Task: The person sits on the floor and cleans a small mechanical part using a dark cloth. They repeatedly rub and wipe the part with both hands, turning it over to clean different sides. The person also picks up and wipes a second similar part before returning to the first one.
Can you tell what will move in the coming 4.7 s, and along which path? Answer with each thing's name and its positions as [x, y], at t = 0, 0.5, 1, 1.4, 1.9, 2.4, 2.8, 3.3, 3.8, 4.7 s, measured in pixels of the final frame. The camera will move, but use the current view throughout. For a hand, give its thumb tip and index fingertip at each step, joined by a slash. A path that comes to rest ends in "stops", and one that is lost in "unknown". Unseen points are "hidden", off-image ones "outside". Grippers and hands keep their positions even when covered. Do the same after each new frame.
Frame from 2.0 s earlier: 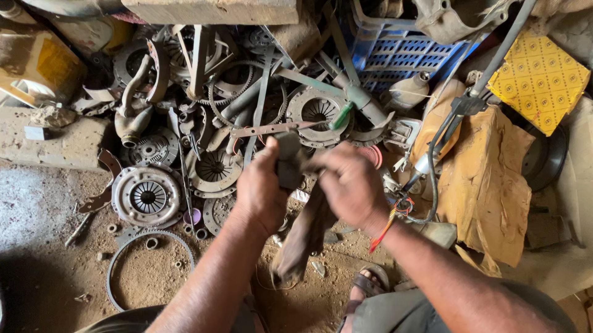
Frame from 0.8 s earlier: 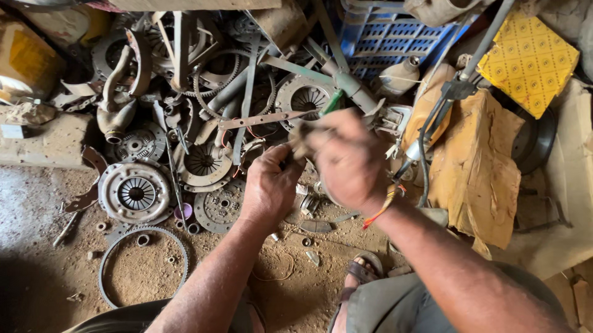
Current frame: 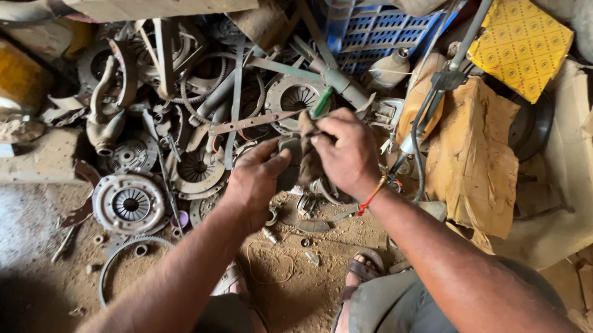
dark brown cloth: [309, 153] [288, 156] [306, 157] [284, 194] [287, 161] [292, 186] [280, 165] [293, 165] [333, 148] [308, 151]
grey brake pad: [290, 161] [270, 154] [292, 159] [271, 152] [272, 153] [262, 155] [259, 154] [269, 149] [279, 149] [297, 153]
left hand: [283, 156]/[286, 143] [255, 139]/[271, 133] [281, 148]/[302, 147] [259, 133]/[276, 129] [270, 141]/[286, 147] [261, 136]/[264, 146] [258, 151]/[264, 154] [265, 143]/[256, 140] [270, 148]/[265, 146] [283, 150]/[299, 158]
right hand: [313, 138]/[313, 135] [294, 161]/[294, 167] [300, 136]/[296, 134] [282, 174]/[283, 172] [284, 163]/[292, 166] [302, 148]/[300, 153] [271, 183]/[283, 164] [290, 155]/[295, 147] [351, 109]/[351, 108] [310, 138]/[308, 132]

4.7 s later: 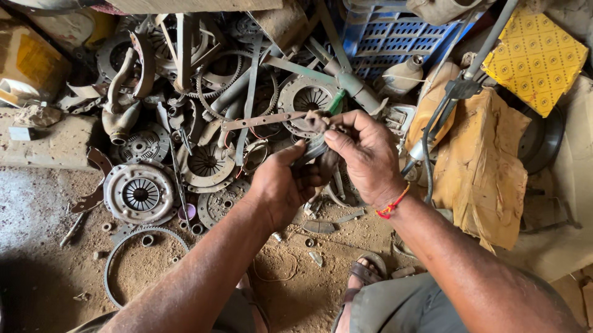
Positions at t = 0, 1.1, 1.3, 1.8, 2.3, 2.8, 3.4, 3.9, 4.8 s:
dark brown cloth: [324, 148] [338, 134] [318, 130] [321, 181] [316, 140] [302, 189] [317, 165] [319, 173] [309, 157]
grey brake pad: [312, 150] [314, 152] [311, 159] [280, 144] [303, 157] [292, 161] [308, 162] [306, 159] [289, 153]
left hand: [299, 146]/[314, 155] [294, 140]/[319, 143] [299, 145]/[317, 151] [261, 135]/[269, 140] [292, 145]/[310, 148] [283, 139]/[303, 140] [298, 142]/[315, 149] [296, 145]/[313, 149] [288, 129]/[303, 143]
right hand: [327, 135]/[326, 130] [346, 121]/[332, 110] [316, 143]/[313, 127] [331, 148]/[317, 132] [321, 142]/[313, 124] [307, 168]/[298, 151] [321, 133]/[319, 126] [316, 140]/[314, 137] [318, 151]/[307, 135]

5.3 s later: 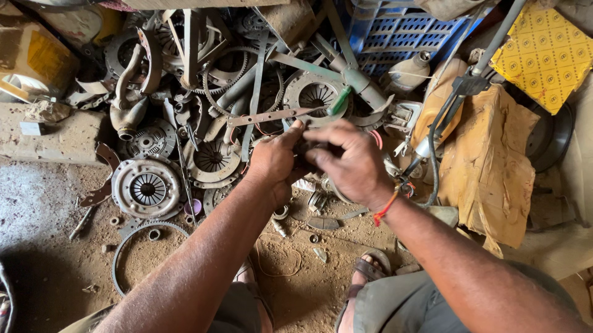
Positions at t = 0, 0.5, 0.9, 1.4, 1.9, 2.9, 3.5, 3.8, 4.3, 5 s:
dark brown cloth: [310, 155] [312, 175] [322, 153] [338, 157] [316, 162] [326, 177] [296, 145] [301, 151] [290, 147] [280, 143]
grey brake pad: [298, 150] [283, 137] [298, 142] [317, 141] [293, 129] [341, 120] [468, 91] hidden hidden hidden
round metal bearing: [318, 201] [318, 201] [318, 201] [318, 201] [318, 201] [318, 201] [318, 201] [318, 201] [317, 202] [313, 174]
left hand: [293, 126]/[301, 141] [266, 113]/[274, 128] [278, 127]/[295, 130] [297, 122]/[316, 123] [275, 104]/[288, 107] [311, 122]/[329, 141] [284, 122]/[292, 119] [289, 124]/[297, 120] [297, 134]/[304, 126] [275, 125]/[280, 131]
right hand: [309, 154]/[307, 138] [320, 168]/[313, 167] [319, 152]/[314, 145] [339, 138]/[334, 132] [321, 152]/[311, 147] [345, 120]/[332, 122] [481, 84]/[469, 86] [551, 104]/[521, 102] [313, 194]/[326, 202] [323, 165]/[316, 168]

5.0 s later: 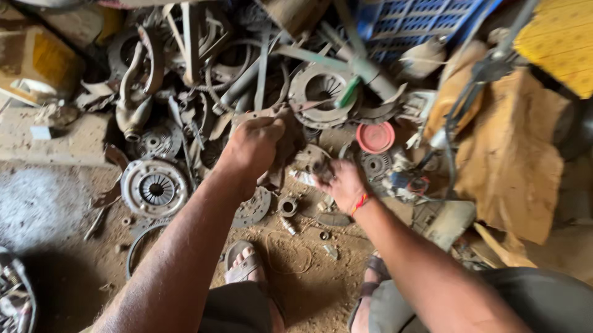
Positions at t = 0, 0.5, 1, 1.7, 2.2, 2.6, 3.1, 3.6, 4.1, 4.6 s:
dark brown cloth: [285, 141] [363, 165] [317, 149] [320, 165] [317, 155] [307, 173] [311, 158] [320, 177] [315, 177] [318, 167]
round metal bearing: [322, 170] [384, 185] [324, 162] [326, 146] [338, 144] [338, 134] [330, 137] [332, 136] [315, 132] [304, 134]
left hand: [279, 123]/[285, 128] [363, 169]/[362, 128] [303, 129]/[318, 129] [318, 152]/[318, 136] [312, 142]/[316, 136] [288, 136]/[310, 149] [334, 153]/[329, 130] [332, 146]/[336, 138] [296, 134]/[327, 137] [292, 124]/[324, 133]
right hand: [333, 160]/[325, 163] [375, 153]/[356, 158] [318, 182]/[322, 166] [346, 148]/[329, 157] [362, 127]/[333, 133] [367, 126]/[343, 120] [352, 137]/[348, 126] [346, 137]/[346, 106] [341, 148]/[330, 125] [340, 150]/[330, 137]

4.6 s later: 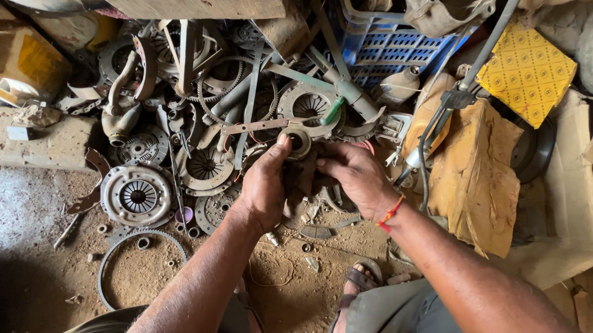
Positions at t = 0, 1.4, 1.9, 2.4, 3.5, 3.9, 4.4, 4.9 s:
dark brown cloth: [304, 178] [320, 167] [305, 168] [327, 173] [300, 172] [310, 172] [305, 188] [300, 184]
round metal bearing: [295, 143] [312, 167] [297, 172] [292, 153] [294, 167] [299, 165] [286, 148] [295, 163]
left hand: [282, 136]/[311, 146] [297, 148]/[315, 155] [285, 144]/[304, 154] [271, 133]/[295, 142] [282, 144]/[301, 157] [286, 140]/[302, 161] [263, 139]/[289, 137] [281, 144]/[300, 141]
right hand: [324, 162]/[316, 151] [317, 158]/[324, 154] [308, 165]/[304, 156] [337, 156]/[330, 153] [314, 170]/[300, 158] [325, 161]/[305, 145] [325, 164]/[315, 162] [311, 181]/[303, 172]

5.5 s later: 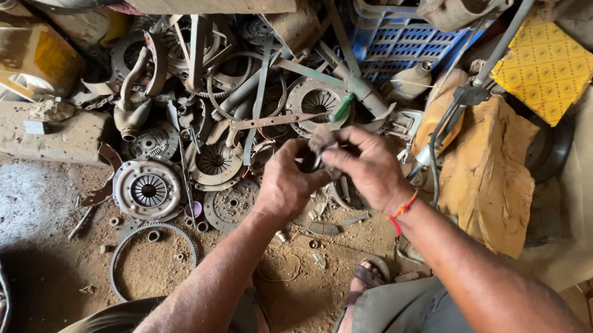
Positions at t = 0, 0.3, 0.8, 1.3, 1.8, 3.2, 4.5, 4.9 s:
dark brown cloth: [324, 143] [344, 150] [330, 141] [337, 158] [346, 139] [347, 151] [337, 157] [342, 174]
round metal bearing: [311, 160] [327, 166] [320, 162] [329, 167] [334, 157] [325, 160] [317, 149] [333, 141]
left hand: [338, 171]/[314, 148] [343, 188]/[323, 152] [329, 164]/[319, 144] [322, 175]/[324, 148] [330, 147]/[331, 135] [343, 182]/[330, 139] [323, 166]/[320, 130] [329, 144]/[320, 129]
right hand: [327, 151]/[321, 143] [336, 140]/[333, 138] [322, 154]/[324, 137] [327, 168]/[326, 154] [336, 147]/[343, 136] [336, 139]/[340, 145] [337, 163]/[338, 113] [341, 146]/[349, 100]

